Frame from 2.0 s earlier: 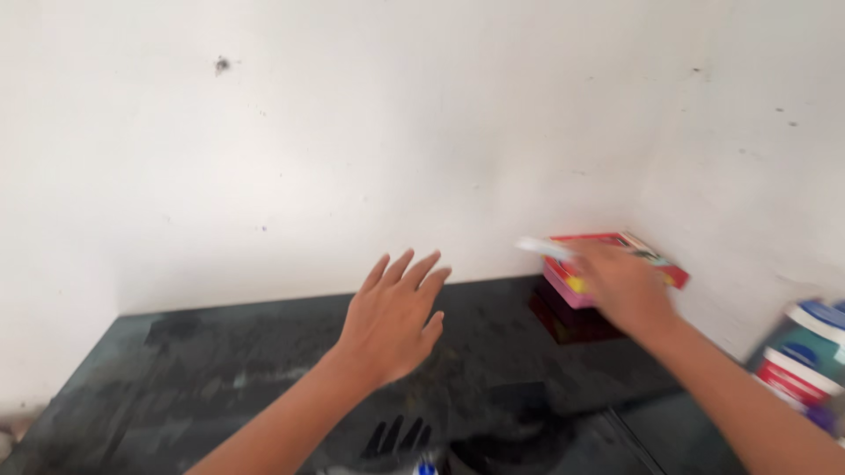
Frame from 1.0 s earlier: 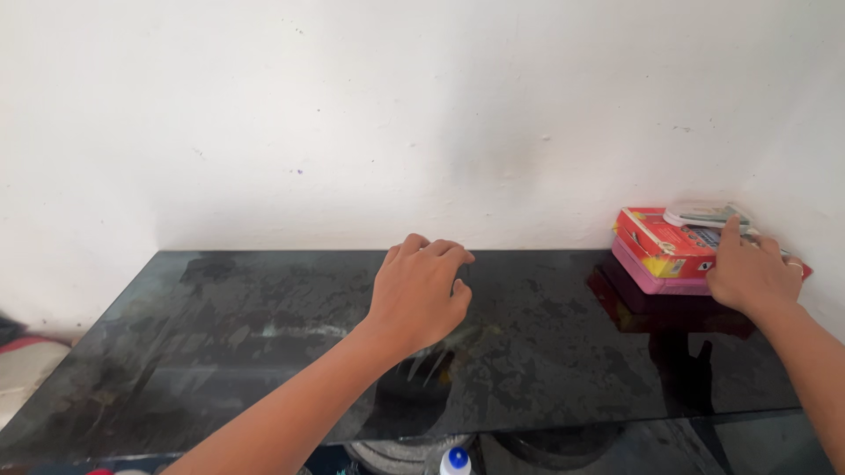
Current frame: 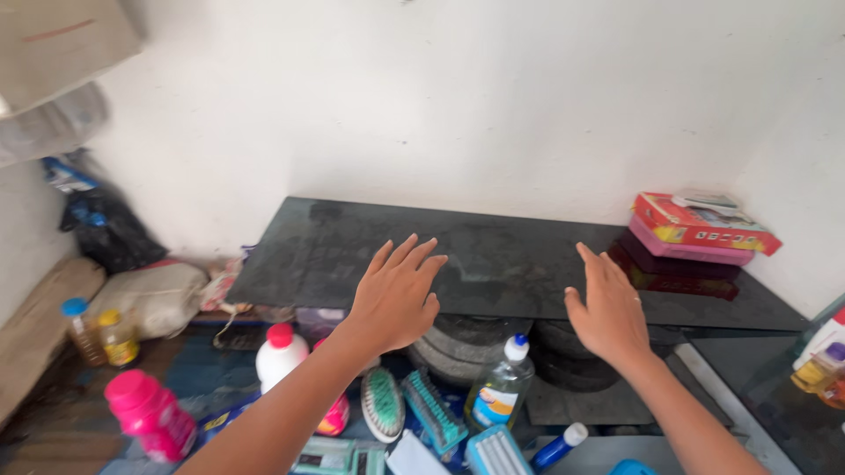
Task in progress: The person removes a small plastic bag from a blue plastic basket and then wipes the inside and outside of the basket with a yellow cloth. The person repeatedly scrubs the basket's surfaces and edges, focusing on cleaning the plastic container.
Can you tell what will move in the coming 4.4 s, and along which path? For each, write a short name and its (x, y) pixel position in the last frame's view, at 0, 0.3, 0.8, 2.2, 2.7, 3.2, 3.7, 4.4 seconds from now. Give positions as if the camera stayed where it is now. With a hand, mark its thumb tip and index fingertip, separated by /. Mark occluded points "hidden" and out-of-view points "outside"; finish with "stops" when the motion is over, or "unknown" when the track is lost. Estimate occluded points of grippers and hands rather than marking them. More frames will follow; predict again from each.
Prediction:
blue plastic lidded basket: (634, 468) (634, 468) (634, 468) (634, 468) outside outside outside outside
left hand: (430, 296)/(441, 255) (371, 356)/(376, 300) (361, 449)/(365, 437) outside outside/(578, 460) outside outside outside
right hand: (569, 288)/(585, 242) (500, 345)/(514, 289) (442, 458)/(449, 442) outside outside outside outside outside

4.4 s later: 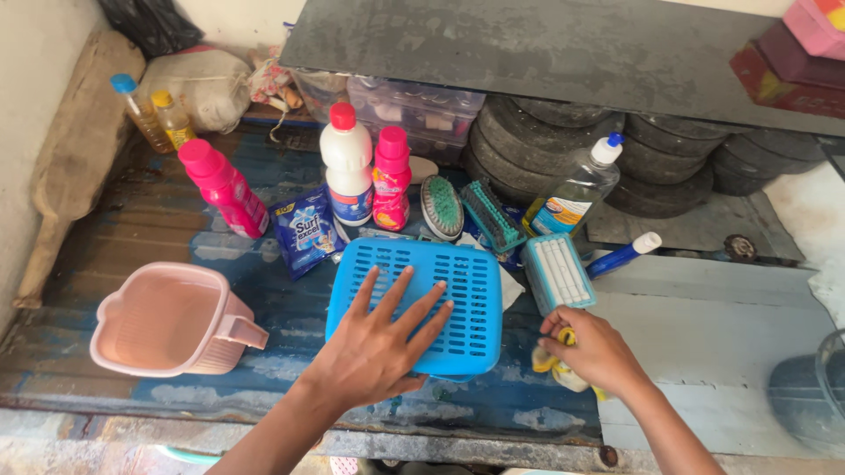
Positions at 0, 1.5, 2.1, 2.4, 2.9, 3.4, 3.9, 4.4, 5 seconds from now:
blue plastic lidded basket: (416, 310) (431, 267) (428, 279) (439, 291) stops
small plastic bag of packets: hidden (394, 324) (399, 330) (414, 335) (440, 253) (435, 184) (415, 170) (439, 184) (659, 298)
left hand: (419, 387)/(446, 305) (363, 244)/(363, 235) (371, 291)/(376, 284) (368, 304)/(379, 281) (441, 265)/(404, 205) (379, 176)/(397, 171) (353, 160)/(387, 155) (380, 165)/(406, 161) (582, 260)/(591, 223)
right hand: (540, 341)/(548, 334) (432, 313)/(438, 310) (406, 315)/(415, 309) (430, 295)/(428, 312) (474, 204)/(474, 238) (501, 176)/(475, 172) (448, 196)/(457, 143) (479, 220)/(495, 159) (674, 308)/(713, 309)

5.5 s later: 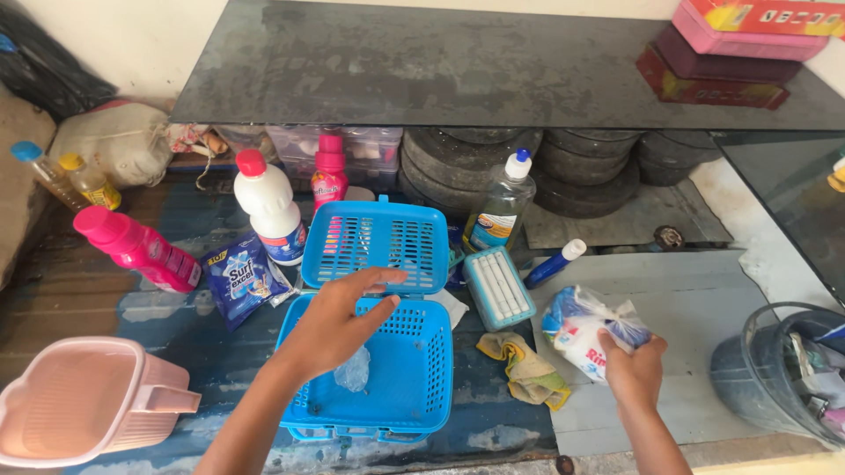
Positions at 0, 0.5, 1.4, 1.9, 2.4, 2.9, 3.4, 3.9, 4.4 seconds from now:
blue plastic lidded basket: (372, 326) (372, 326) (372, 326) (372, 326) (372, 326) (372, 326) (372, 326) (372, 326) (352, 348)
yellow cloth: (526, 369) (526, 369) (526, 369) (526, 369) (526, 369) (526, 369) (503, 361) (486, 385) (446, 391)
small translucent white lump: (353, 369) (353, 369) (355, 385) (401, 349) (663, 360) (657, 363) (651, 367) stops
left hand: (392, 305)/(401, 277) (343, 331)/(356, 304) (322, 339)/(322, 308) (343, 314)/(350, 278) (432, 322)/(445, 290) (409, 322)/(420, 291) (339, 325)/(347, 296) (302, 328)/(285, 279) (279, 285)/(297, 308)
right hand: (601, 334)/(643, 337) (468, 315)/(459, 292) (368, 371)/(369, 370) (406, 384)/(420, 339) (647, 365)/(678, 372) (647, 363)/(671, 332) (509, 356)/(519, 331) (502, 335)/(497, 338) (413, 311)/(413, 314)

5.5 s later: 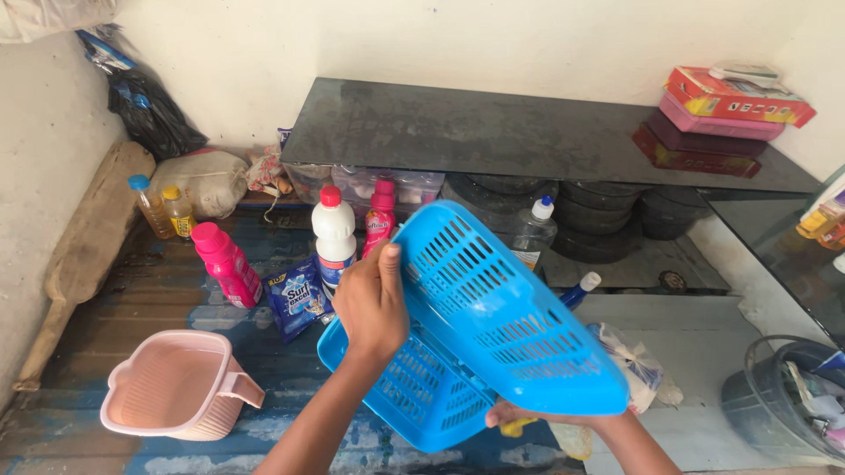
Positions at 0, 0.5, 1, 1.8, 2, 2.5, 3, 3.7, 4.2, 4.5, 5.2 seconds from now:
blue plastic lidded basket: (469, 330) (463, 279) (462, 278) (423, 299) (415, 330) (412, 336) (418, 337) (398, 353) (377, 359) (357, 337) (384, 339)
yellow cloth: (554, 433) (535, 417) (537, 405) (540, 385) (540, 403) (525, 378) (483, 276) (304, 280) (276, 251) (317, 262) (364, 242)
left hand: (389, 244)/(393, 270) (367, 216)/(385, 231) (279, 262)/(326, 252) (341, 214)/(322, 177) (339, 237)/(323, 196) (330, 258)/(315, 226) (332, 285)/(313, 261) (297, 272)/(321, 282) (303, 258)/(328, 263) (273, 246)/(306, 256) (305, 245)/(329, 258)
right hand: (496, 429)/(509, 390) (481, 402)/(522, 287) (533, 341)/(527, 275) (508, 373)/(500, 277) (505, 361)/(487, 308) (484, 340)/(477, 318) (510, 291)/(513, 243) (362, 321)/(340, 296) (318, 293)/(314, 266) (372, 307)/(358, 283) (397, 264)/(401, 242)

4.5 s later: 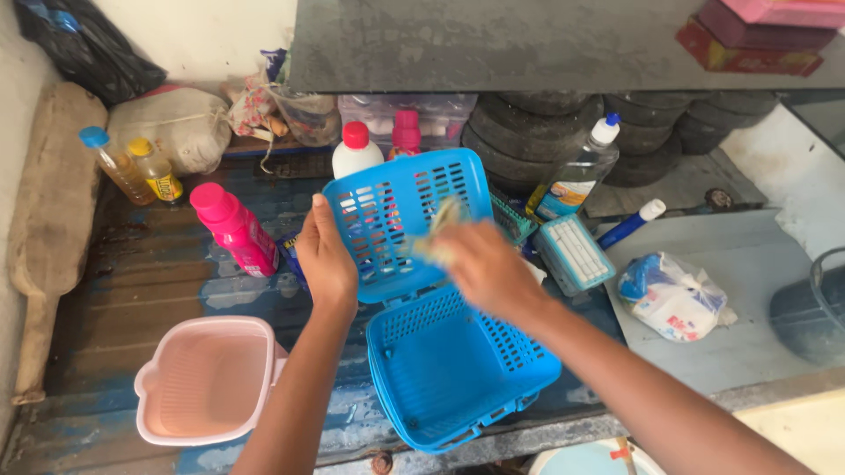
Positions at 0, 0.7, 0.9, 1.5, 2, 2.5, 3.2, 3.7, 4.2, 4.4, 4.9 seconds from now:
blue plastic lidded basket: (436, 303) (462, 304) (478, 296) (499, 279) (492, 274) (482, 278) (482, 286) (491, 281) (495, 278) (502, 275) (502, 282)
yellow cloth: (438, 231) (473, 211) (414, 194) (460, 235) (507, 230) (442, 229) (468, 251) (516, 230) (511, 216) (525, 180) (537, 185)
left hand: (316, 202)/(352, 211) (352, 198)/(375, 210) (372, 193)/(394, 203) (383, 196)/(404, 208) (367, 197)/(390, 206) (365, 198)/(391, 196) (367, 194)/(395, 193) (400, 163)/(429, 177) (404, 161)/(421, 169) (401, 165)/(425, 174) (419, 168)/(436, 184)
right hand: (447, 267)/(432, 241) (469, 213)/(475, 186) (428, 226)/(414, 202) (495, 260)/(471, 238) (538, 231)/(515, 225) (444, 255)/(440, 233) (505, 255)/(474, 242) (545, 233)/(532, 202) (515, 227)/(529, 218) (534, 189)/(541, 178) (548, 195)/(547, 180)

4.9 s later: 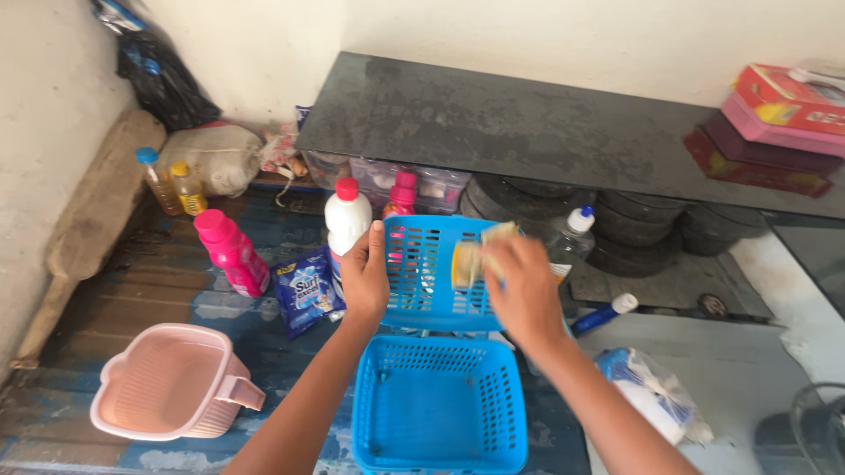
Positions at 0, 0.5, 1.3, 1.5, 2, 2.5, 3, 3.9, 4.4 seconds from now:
blue plastic lidded basket: (442, 343) (447, 343) (445, 342) (447, 333) (447, 346) (446, 347) (447, 352) (437, 333) (432, 319)
yellow cloth: (478, 257) (478, 270) (416, 262) (470, 289) (474, 258) (401, 289) (475, 316) (504, 307) (507, 358)
left hand: (378, 227)/(398, 243) (373, 227)/(395, 247) (380, 214)/(398, 243) (374, 214)/(396, 238) (387, 220)/(410, 241) (379, 223)/(400, 237) (377, 237)/(390, 245) (374, 290)/(378, 307) (372, 276)/(372, 298)
right hand: (488, 268)/(485, 255) (487, 281)/(484, 271) (413, 303)/(401, 284) (477, 302)/(466, 281) (486, 269)/(479, 241) (406, 326)/(398, 308) (498, 350)/(469, 312) (531, 312)/(518, 293) (505, 368)/(522, 359)

